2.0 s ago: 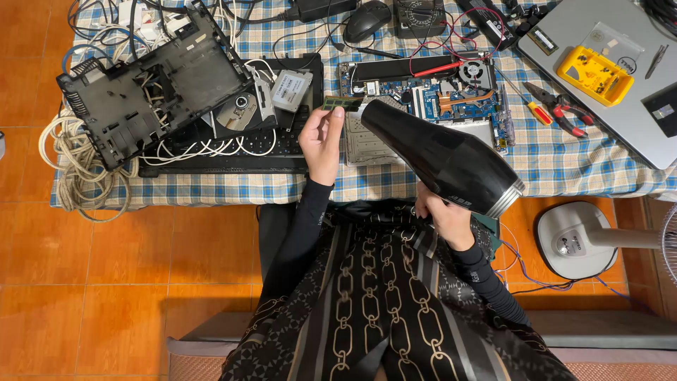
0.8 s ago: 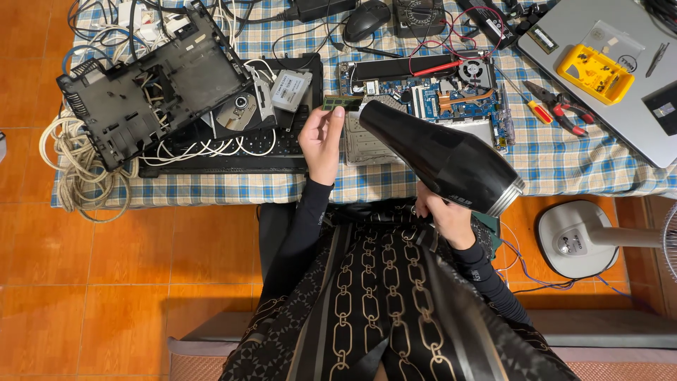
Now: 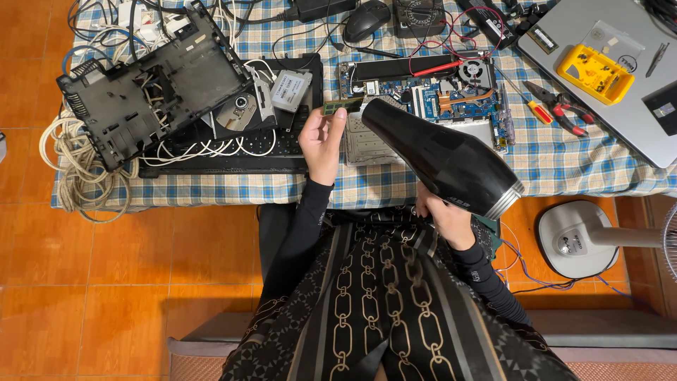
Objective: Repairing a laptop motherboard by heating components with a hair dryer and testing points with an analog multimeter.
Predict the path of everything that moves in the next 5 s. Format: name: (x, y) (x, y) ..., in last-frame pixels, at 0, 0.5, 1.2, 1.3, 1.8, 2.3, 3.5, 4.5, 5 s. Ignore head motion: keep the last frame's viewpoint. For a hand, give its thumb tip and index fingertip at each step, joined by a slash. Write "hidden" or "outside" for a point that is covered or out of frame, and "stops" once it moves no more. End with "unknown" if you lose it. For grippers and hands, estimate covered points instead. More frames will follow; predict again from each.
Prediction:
black hair dryer: (450, 162) (447, 163) (454, 158) (454, 157) (450, 158) (453, 158) (446, 164) (450, 151) (420, 131)
green RAM module: (342, 106) (341, 107) (342, 106) (342, 105) (342, 104) (343, 106) (346, 106) (332, 105) (295, 104)
left hand: (341, 114)/(342, 110) (339, 115)/(338, 107) (340, 114)/(340, 106) (341, 113)/(340, 107) (340, 113)/(340, 107) (341, 115)/(340, 108) (344, 117)/(346, 108) (328, 111)/(326, 82) (277, 103)/(302, 80)
right hand: (423, 192)/(419, 189) (422, 191)/(416, 183) (427, 185)/(421, 186) (427, 185)/(422, 187) (423, 192)/(417, 182) (427, 185)/(424, 188) (421, 191)/(416, 184) (424, 178)/(417, 173) (398, 159)/(391, 151)

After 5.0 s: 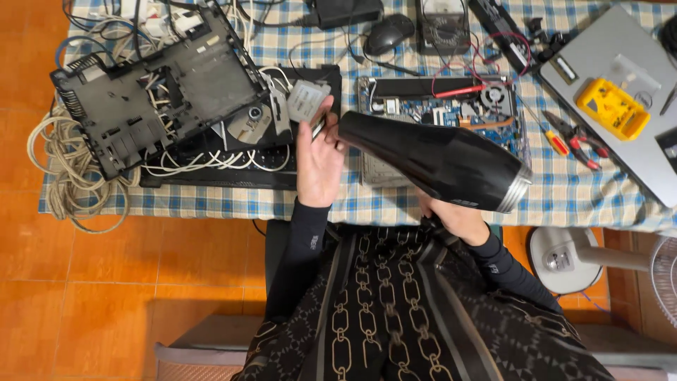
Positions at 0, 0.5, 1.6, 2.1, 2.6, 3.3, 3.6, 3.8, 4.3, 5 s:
black hair dryer: (450, 165) (456, 145) (447, 170) (441, 172) (429, 175) (427, 178) stops
green RAM module: (318, 127) (315, 108) (303, 125) (310, 129) stops
left hand: (301, 126)/(327, 101) (287, 110)/(323, 81) (282, 147)/(303, 103) (285, 150)/(319, 108) (285, 149)/(319, 109) (289, 147)/(321, 107) stops
right hand: (424, 192)/(416, 182) (424, 178)/(419, 166) (417, 200)/(414, 197) (412, 202)/(411, 208) (405, 205)/(401, 200) (405, 208)/(400, 200) (405, 209)/(399, 201) stops

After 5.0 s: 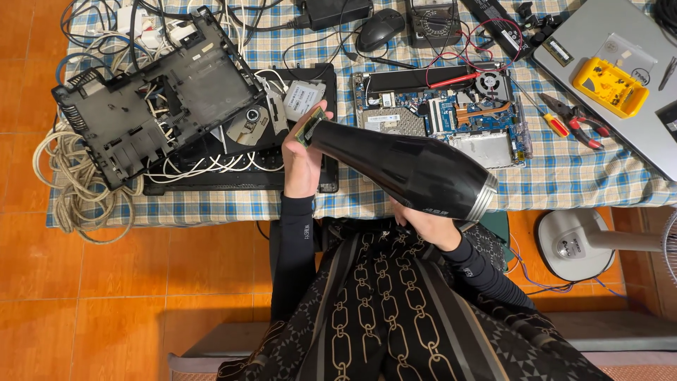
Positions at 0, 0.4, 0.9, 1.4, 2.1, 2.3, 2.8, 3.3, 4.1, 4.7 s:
black hair dryer: (417, 171) (417, 172) (417, 173) (419, 168) (453, 124) (438, 53) (324, 28) (315, 38) (318, 25) (318, 25)
green RAM module: (309, 126) (307, 124) (308, 126) (310, 127) (291, 124) (266, 122) (268, 120) (280, 116) (469, 82) (463, 81)
left hand: (288, 145)/(318, 106) (289, 146)/(313, 104) (292, 148)/(312, 103) (290, 147)/(314, 105) (282, 152)/(285, 97) (255, 149)/(256, 97) (255, 146)/(260, 98) (267, 140)/(272, 94) (461, 77)/(469, 87) (452, 74)/(460, 78)
right hand: (397, 201)/(391, 195) (396, 199)/(391, 196) (396, 200)/(391, 193) (396, 197)/(392, 196) (423, 163)/(418, 178) (417, 92)/(410, 101) (316, 43)/(315, 58) (310, 59)/(337, 91) (480, 95)/(482, 61) (469, 97)/(472, 69)

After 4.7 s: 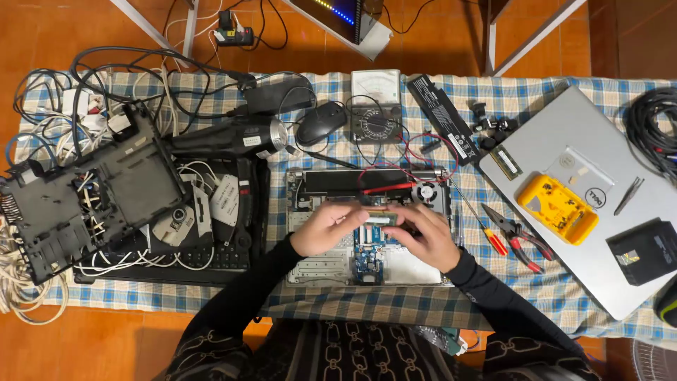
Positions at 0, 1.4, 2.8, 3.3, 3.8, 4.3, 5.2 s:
green RAM module: (380, 219) (372, 209) (366, 209) (364, 200) stops
left hand: (363, 217)/(380, 211) (367, 222)/(365, 199) (359, 223)/(356, 201) (360, 213)/(357, 190) stops
right hand: (387, 233)/(389, 207) (383, 222)/(383, 199) (378, 222)/(377, 201) (376, 213)/(378, 191) stops

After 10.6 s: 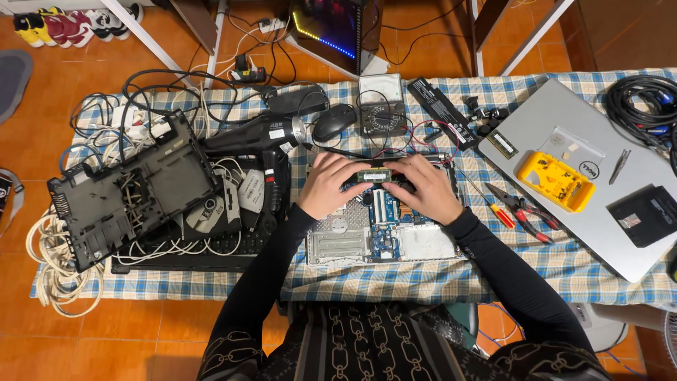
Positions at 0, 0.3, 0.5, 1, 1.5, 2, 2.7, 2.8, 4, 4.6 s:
green RAM module: (373, 176) (374, 176) (374, 175) (374, 175) (375, 174) (378, 171) (360, 157) (360, 158) (378, 168) (378, 168)
red multimeter probe: hidden hidden hidden hidden hidden hidden (390, 171) (391, 171) (452, 138) (434, 135)
black multimeter probe: (344, 151) (344, 151) (344, 151) (344, 151) (344, 151) (344, 151) hidden hidden (358, 157) (337, 131)
left hand: (370, 186)/(367, 165) (370, 186)/(367, 165) (370, 186)/(367, 164) (370, 186)/(366, 165) (370, 185)/(363, 163) (368, 183)/(362, 159) (356, 167)/(348, 152) (355, 167)/(349, 153) (334, 159)/(345, 152) (351, 136)/(352, 129)
right hand: (385, 187)/(388, 165) (386, 187)/(389, 166) (385, 187)/(388, 165) (385, 186)/(388, 165) (387, 187)/(391, 164) (389, 184)/(394, 163) (399, 173)/(401, 164) (400, 173)/(402, 164) (452, 139)/(443, 140) (422, 147)/(414, 144)

